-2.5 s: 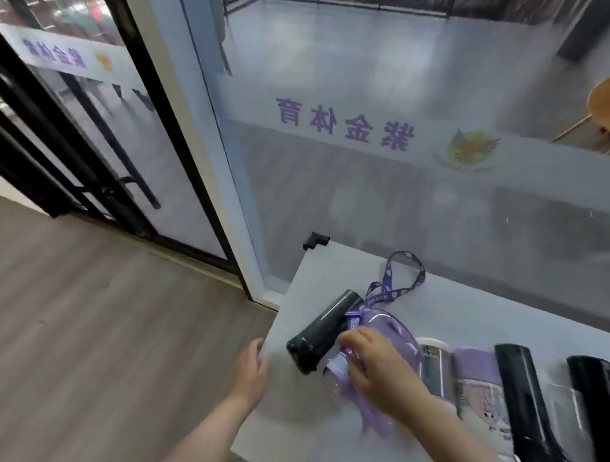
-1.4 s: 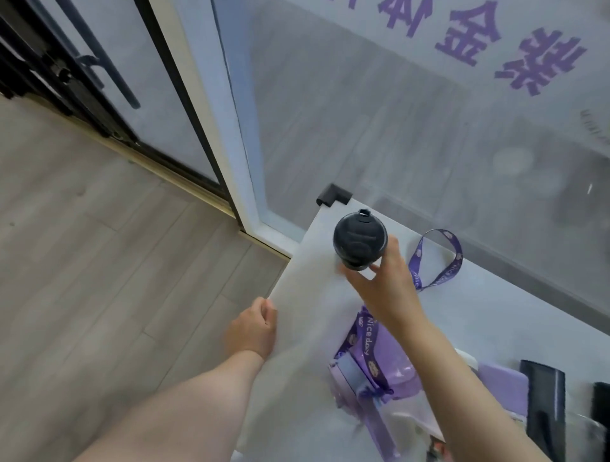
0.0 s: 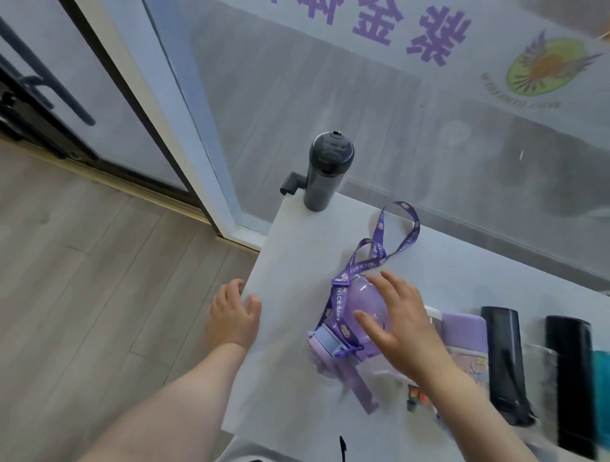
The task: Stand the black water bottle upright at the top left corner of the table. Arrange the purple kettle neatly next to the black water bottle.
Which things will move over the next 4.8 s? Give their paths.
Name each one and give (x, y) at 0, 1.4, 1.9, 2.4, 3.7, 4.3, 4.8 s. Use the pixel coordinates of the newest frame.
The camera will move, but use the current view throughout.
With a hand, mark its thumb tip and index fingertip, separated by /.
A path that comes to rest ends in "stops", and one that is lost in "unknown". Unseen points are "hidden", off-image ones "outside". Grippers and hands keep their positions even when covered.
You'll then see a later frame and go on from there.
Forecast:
purple kettle with strap: (353, 326) (349, 347) (357, 337) (376, 314) (396, 227) (394, 211) (401, 214)
left hand: (251, 294)/(242, 287) (342, 357)/(331, 328) (345, 321)/(348, 340) (356, 349)/(362, 313) (382, 241)/(372, 204) (371, 223)/(377, 185) (362, 249)/(373, 202)
right hand: (359, 311)/(367, 276) (375, 370)/(386, 343) (351, 395)/(382, 339) (380, 335)/(410, 299) (394, 232)/(429, 193) (392, 215)/(427, 184) (394, 260)/(431, 205)

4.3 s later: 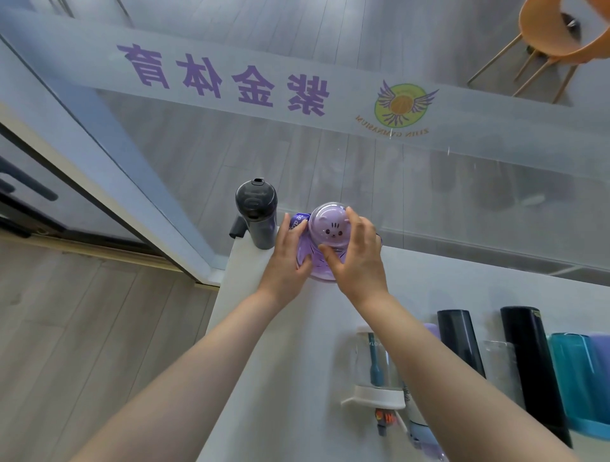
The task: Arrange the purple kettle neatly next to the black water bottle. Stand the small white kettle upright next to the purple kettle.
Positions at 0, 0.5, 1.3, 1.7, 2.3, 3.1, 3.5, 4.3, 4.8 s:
small white kettle: (376, 370) (376, 370) (376, 370) (376, 370) (379, 373) (387, 402) (394, 386) (393, 264) (391, 242)
left hand: (307, 255)/(306, 219) (301, 282)/(303, 236) (323, 194)/(309, 218) (304, 221)/(301, 228) (352, 415)/(343, 369) (351, 377)/(360, 389) (370, 346)/(383, 361) (316, 350)/(307, 322) (313, 350)/(307, 320)
right hand: (323, 245)/(348, 211) (330, 287)/(354, 229) (355, 198)/(359, 228) (383, 257)/(382, 249) (376, 408)/(397, 369) (428, 431)/(410, 394) (392, 418)/(409, 354) (380, 281)/(409, 251) (370, 254)/(412, 232)

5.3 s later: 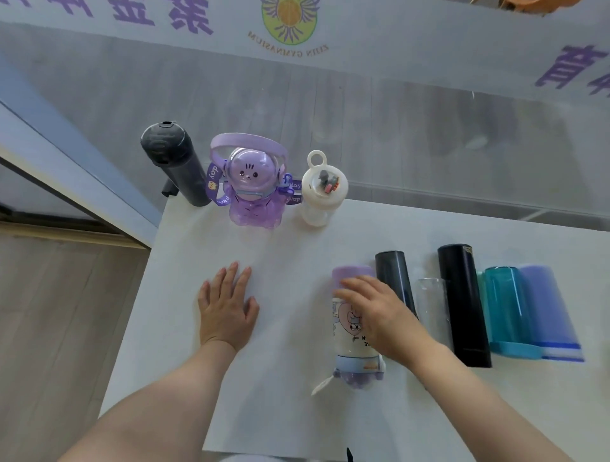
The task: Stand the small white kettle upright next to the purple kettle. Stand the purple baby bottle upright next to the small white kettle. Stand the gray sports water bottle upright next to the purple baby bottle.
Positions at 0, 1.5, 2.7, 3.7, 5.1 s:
purple cartoon baby bottle: (356, 326) (366, 279) (379, 193) (382, 187) (385, 189)
dark gray sports bottle: (396, 281) (396, 281) (396, 281) (396, 281) (388, 301)
left hand: (250, 299)/(246, 271) (250, 300)/(245, 272) (250, 299)/(245, 272) (250, 300)/(245, 274) (340, 328)/(332, 298)
right hand: (371, 315)/(338, 290) (349, 303)/(363, 273) (354, 213)/(387, 190) (362, 210)/(392, 189) (394, 365)/(382, 306)

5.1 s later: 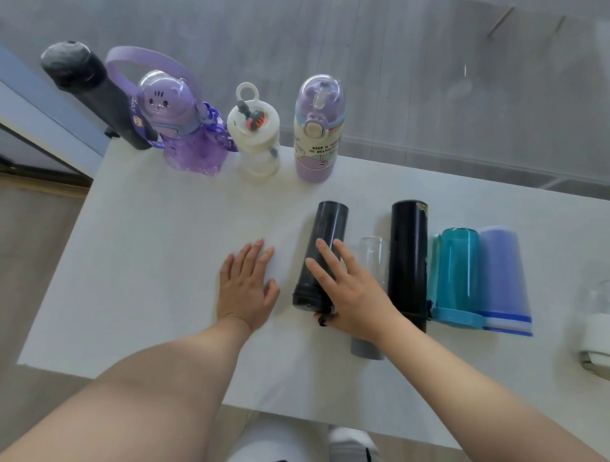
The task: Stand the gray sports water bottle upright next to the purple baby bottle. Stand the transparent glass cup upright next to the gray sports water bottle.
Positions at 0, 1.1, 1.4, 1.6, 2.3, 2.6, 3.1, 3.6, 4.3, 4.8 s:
dark gray sports bottle: (320, 255) (330, 226) (326, 220) (320, 219) (374, 161) (377, 135) (381, 135) stops
transparent cup with gray lid: (371, 291) (371, 291) (371, 291) (371, 291) (371, 291) (371, 291) (371, 291) (371, 291) (357, 290) (388, 233)
right hand: (317, 321)/(311, 260) (343, 241)/(353, 206) (350, 225)/(348, 201) (321, 244)/(345, 193) (365, 179)/(398, 140) (372, 149)/(396, 113) (376, 146)/(399, 108) (399, 227)/(425, 187) (383, 300)/(352, 267) (383, 246)/(398, 212)

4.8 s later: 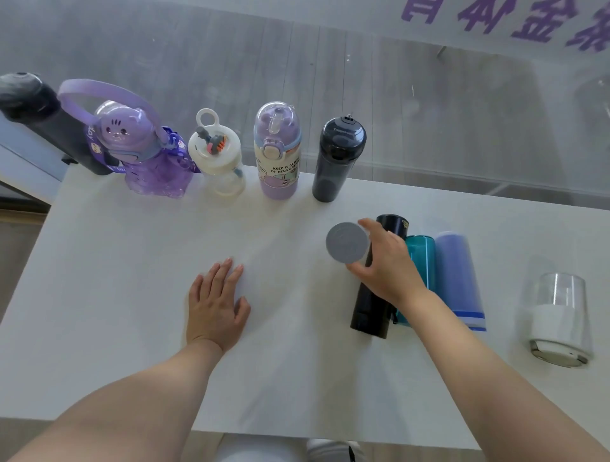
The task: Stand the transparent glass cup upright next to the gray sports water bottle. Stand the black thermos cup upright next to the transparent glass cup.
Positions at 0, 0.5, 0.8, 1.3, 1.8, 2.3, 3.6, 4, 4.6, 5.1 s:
transparent cup with gray lid: (348, 245) (382, 186) (389, 165) stops
black thermos cup: (378, 278) (378, 278) (378, 278) (378, 278) (380, 258) (383, 267) (466, 180) (459, 164) (454, 165) (454, 165)
blue and white cup: (459, 281) (459, 281) (459, 281) (459, 281) (459, 281) (459, 281) (459, 281) (459, 281) (459, 281) (481, 301)
left hand: (240, 300)/(237, 270) (240, 299)/(238, 269) (240, 299)/(238, 269) (240, 300)/(238, 270) (240, 301)/(238, 271) (247, 303)/(238, 275) (329, 272)/(332, 246) stops
right hand: (346, 257)/(358, 225) (365, 205)/(380, 204) (371, 185)/(386, 182) (369, 186)/(392, 175) (397, 268)/(367, 241) (381, 281)/(365, 252) (440, 197)/(465, 178) (437, 182)/(457, 165) (437, 197)/(468, 175) (467, 286)/(476, 255)

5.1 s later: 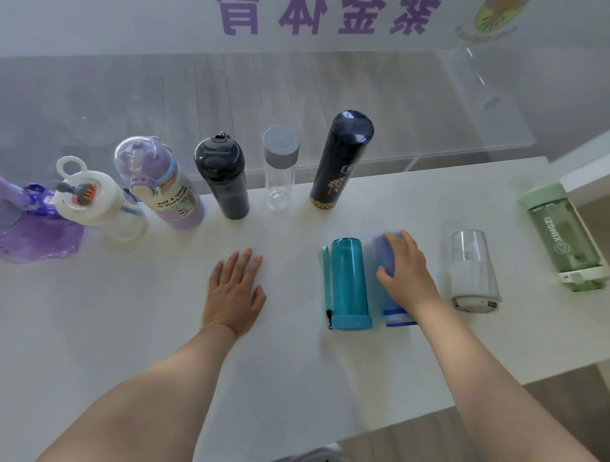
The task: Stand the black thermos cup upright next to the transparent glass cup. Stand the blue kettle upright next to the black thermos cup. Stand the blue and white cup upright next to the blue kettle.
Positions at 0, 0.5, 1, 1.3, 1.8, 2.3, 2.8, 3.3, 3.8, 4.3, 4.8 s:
teal blue kettle: (349, 284) (349, 284) (352, 291) (361, 277) (388, 216) (391, 176) (382, 160) stops
blue and white cup: (394, 280) (412, 298) (402, 294) (402, 294) (402, 294) (402, 294) (402, 294) (402, 294) (376, 296) (385, 250) (428, 224)
left hand: (256, 288)/(256, 259) (267, 291)/(260, 263) (310, 309)/(299, 282) stops
right hand: (384, 267)/(386, 236) (398, 279)/(395, 242) (371, 291)/(345, 277) (383, 281)/(355, 261) (378, 242)/(390, 217) (370, 200)/(390, 176) (362, 186)/(380, 163) (396, 242)/(380, 217) (395, 290)/(365, 272) (390, 271)/(395, 229) (405, 249)/(414, 230)

